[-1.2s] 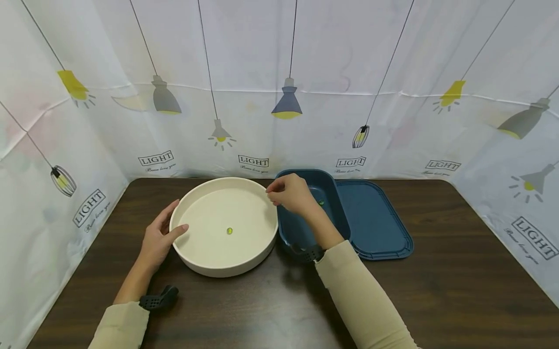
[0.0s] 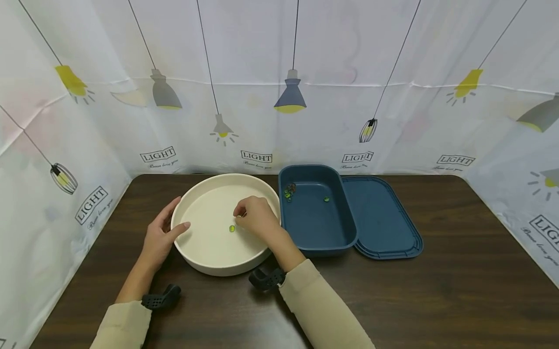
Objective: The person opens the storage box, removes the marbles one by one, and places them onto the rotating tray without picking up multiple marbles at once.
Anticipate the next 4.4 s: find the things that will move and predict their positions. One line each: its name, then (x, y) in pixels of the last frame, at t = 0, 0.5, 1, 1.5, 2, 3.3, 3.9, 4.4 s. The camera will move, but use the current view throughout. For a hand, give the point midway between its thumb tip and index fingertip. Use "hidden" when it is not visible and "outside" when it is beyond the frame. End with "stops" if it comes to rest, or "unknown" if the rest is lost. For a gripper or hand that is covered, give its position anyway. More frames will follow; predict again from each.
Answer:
right hand: (243, 217) (245, 221) (245, 209) (278, 196) (296, 194) (296, 200) (297, 191) (273, 177)

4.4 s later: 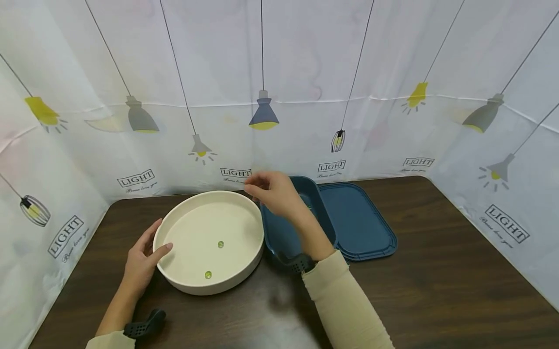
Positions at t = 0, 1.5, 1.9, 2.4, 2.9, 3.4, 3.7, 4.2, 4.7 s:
right hand: (252, 189) (225, 248) (225, 248) (235, 221) (260, 204) (272, 196) (277, 196) (276, 201) (277, 206)

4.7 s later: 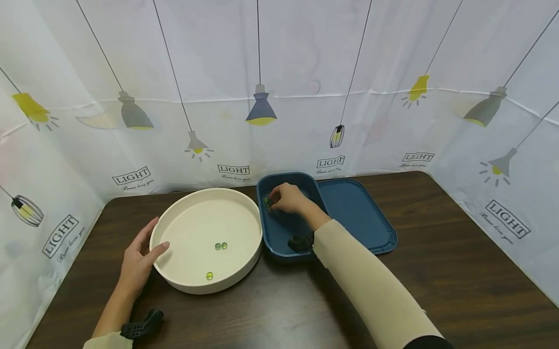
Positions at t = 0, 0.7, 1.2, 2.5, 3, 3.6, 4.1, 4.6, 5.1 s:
right hand: (276, 204) (277, 206) (277, 205) (250, 199) (227, 207) (218, 225) (221, 236) (223, 243) (225, 244)

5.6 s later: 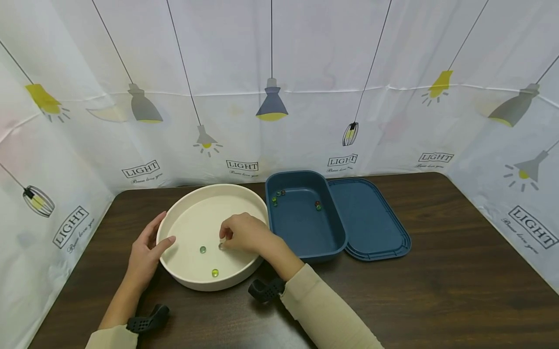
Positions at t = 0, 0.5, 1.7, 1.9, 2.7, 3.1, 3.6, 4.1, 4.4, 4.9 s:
red glass marble: (221, 246) (217, 272) stops
right hand: (231, 242) (230, 238) (279, 197) (284, 196) (298, 191) (289, 194) (288, 199) (285, 201) stops

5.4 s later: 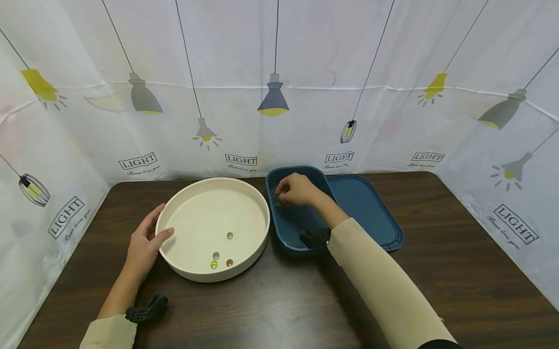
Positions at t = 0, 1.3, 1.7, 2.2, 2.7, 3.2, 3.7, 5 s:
right hand: (285, 197) (260, 204) (258, 210) (258, 220) (251, 233) (248, 239) stops

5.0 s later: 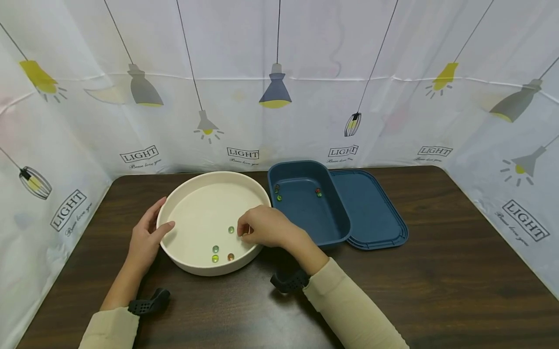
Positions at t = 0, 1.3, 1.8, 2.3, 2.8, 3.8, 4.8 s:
clear green glass marble: (240, 238) hidden (228, 255) stops
yellow-green glass marble: (279, 198) (279, 198) (279, 198) (279, 198) (277, 200) (244, 171) (225, 201)
right hand: (249, 237) (245, 231) (276, 197) (288, 196) (284, 200) (252, 172) (233, 202)

